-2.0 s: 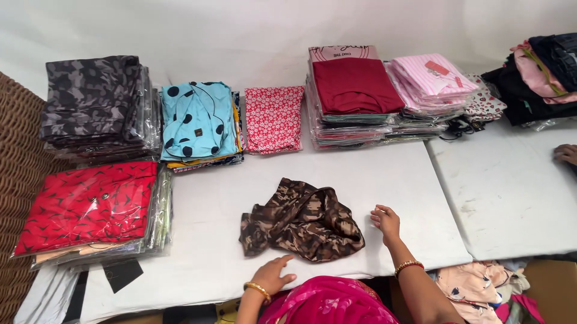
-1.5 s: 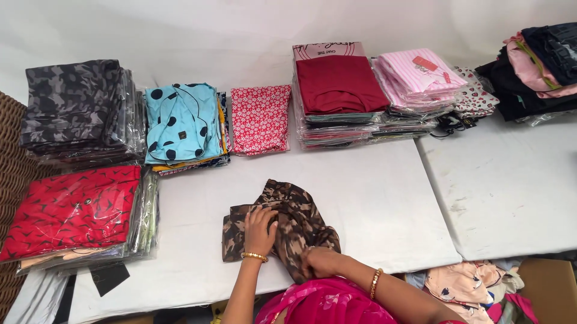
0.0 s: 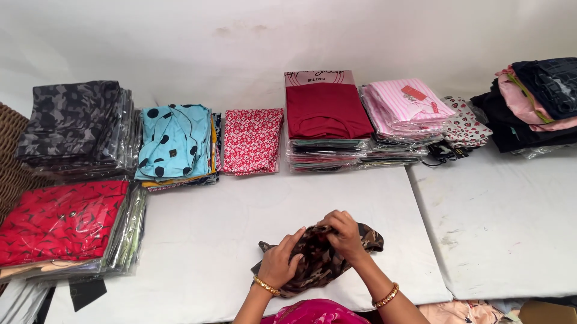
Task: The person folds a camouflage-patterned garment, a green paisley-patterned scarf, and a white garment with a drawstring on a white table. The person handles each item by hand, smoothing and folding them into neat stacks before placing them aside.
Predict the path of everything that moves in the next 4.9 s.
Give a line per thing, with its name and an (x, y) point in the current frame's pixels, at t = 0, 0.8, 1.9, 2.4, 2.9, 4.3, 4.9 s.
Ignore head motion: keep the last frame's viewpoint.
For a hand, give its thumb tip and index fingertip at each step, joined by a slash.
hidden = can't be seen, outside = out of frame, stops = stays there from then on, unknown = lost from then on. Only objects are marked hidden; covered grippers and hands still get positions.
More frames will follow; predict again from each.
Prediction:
brown camouflage pants: (316, 257) (299, 231) (290, 139) (287, 222) (277, 227) (289, 225) (283, 230)
left hand: (301, 254)/(303, 227) (228, 238)/(216, 233) (109, 122)/(110, 84) (190, 228)/(162, 211) (266, 194)/(256, 175) (245, 226)/(238, 216) (251, 263)/(245, 264)
right hand: (328, 232)/(321, 224) (405, 176)/(421, 170) (511, 10)/outside (410, 161)/(411, 149) (274, 192)/(280, 185) (320, 270)/(312, 264) (307, 254)/(304, 244)

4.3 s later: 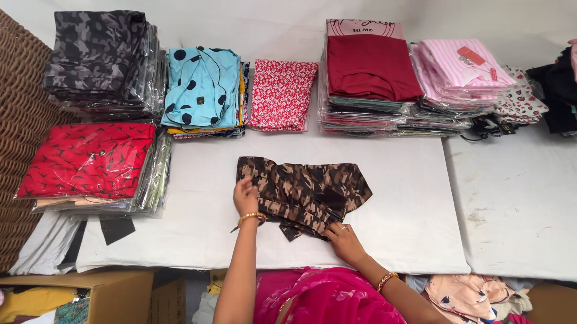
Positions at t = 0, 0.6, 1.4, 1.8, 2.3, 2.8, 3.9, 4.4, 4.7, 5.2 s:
brown camouflage pants: (304, 193) (296, 197) (302, 195) (297, 195) (300, 205) (306, 213) (291, 189) (305, 186) (301, 183) (294, 189)
left hand: (258, 189)/(251, 179) (261, 226)/(256, 226) (282, 195)/(284, 174) (255, 219)/(245, 220) (264, 200)/(260, 194) (300, 227)/(299, 212) (189, 178)/(191, 174) (189, 207)/(185, 202) (192, 237)/(189, 227) (195, 213)/(188, 213)
right hand: (331, 241)/(324, 234) (319, 224)/(317, 213) (312, 238)/(301, 216) (326, 237)/(320, 231) (317, 246)/(314, 241) (312, 217)/(313, 211) (372, 180)/(370, 172) (378, 202)/(379, 198) (378, 199)/(386, 193) (408, 164)/(409, 166)

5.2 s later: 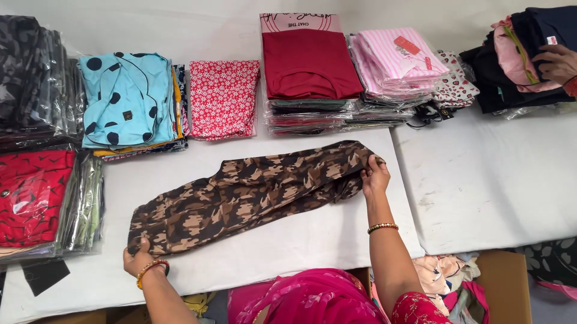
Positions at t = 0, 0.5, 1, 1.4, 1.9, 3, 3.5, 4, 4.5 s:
brown camouflage pants: (257, 196) (251, 194) (251, 194) (249, 194) (243, 174) (241, 199) (230, 200) stops
left hand: (147, 237)/(139, 238) (143, 242)/(131, 244) (142, 246)/(129, 246) (143, 244)/(135, 247) (107, 204)/(101, 202) (198, 208)/(208, 202) (207, 213)/(187, 206) (205, 214)/(201, 219) (208, 207)/(200, 190)
right hand: (369, 157)/(370, 159) (334, 176)/(338, 182) (343, 185)/(349, 185) (347, 185)/(345, 184) (369, 133)/(369, 137) (300, 173)/(295, 167) (301, 209)/(288, 200) (316, 209)/(308, 198) (314, 208)/(314, 196)

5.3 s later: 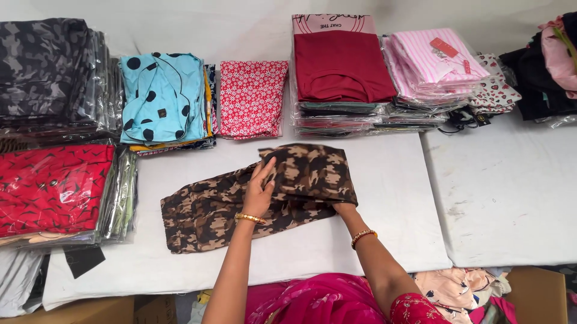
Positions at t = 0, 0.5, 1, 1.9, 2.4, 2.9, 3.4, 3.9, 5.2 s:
brown camouflage pants: (270, 193) (264, 196) (264, 199) (270, 201) (267, 204) stops
left hand: (273, 184)/(273, 159) (256, 204)/(251, 180) (191, 243)/(168, 242) (189, 242)/(186, 248) (237, 224)/(240, 216) (262, 186)/(267, 170) (283, 187)/(263, 186) (278, 202)/(265, 191) (277, 210)/(275, 188)
right hand: (322, 184)/(325, 171) (320, 201)/(327, 190) (347, 218)/(347, 209) (371, 203)/(369, 195) (347, 210)/(344, 194) (338, 192)/(346, 178) (339, 193)/(347, 176) (295, 247)/(283, 237) (298, 245)/(293, 231)

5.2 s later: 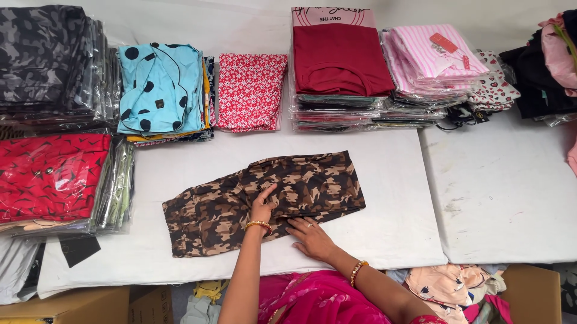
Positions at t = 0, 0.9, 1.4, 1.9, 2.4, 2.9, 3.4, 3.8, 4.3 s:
brown camouflage pants: (266, 202) (260, 203) (228, 209) (227, 213) (224, 214) (234, 163) (261, 190) stops
left hand: (275, 205)/(273, 183) (271, 215)/(269, 196) (200, 210)/(219, 208) (187, 219)/(187, 220) (187, 218)/(183, 223) (249, 209)/(250, 181) (266, 229)/(262, 219) (249, 222)/(238, 213) (278, 224)/(272, 205)
right hand: (296, 241)/(291, 227) (336, 192)/(356, 177) (235, 252)/(227, 211) (288, 225)/(286, 197) (288, 228)/(283, 204) (306, 211)/(305, 193) (299, 214)/(300, 200) (290, 213)/(299, 192) (291, 203)/(291, 185)

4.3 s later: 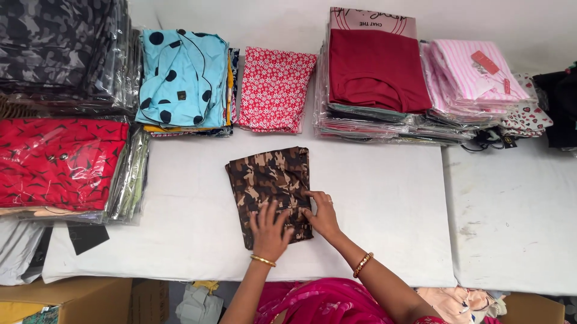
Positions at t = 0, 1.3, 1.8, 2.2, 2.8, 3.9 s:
left hand: (291, 232)/(286, 212) (284, 223)/(293, 212) (296, 241)/(307, 226) (292, 247)/(296, 225) (253, 229)/(241, 214) (234, 206)/(232, 185)
right hand: (305, 211)/(307, 192) (301, 184)/(295, 165) (299, 174)/(296, 157) (304, 180)/(313, 158) (305, 219)/(313, 203) (279, 187)/(274, 178)

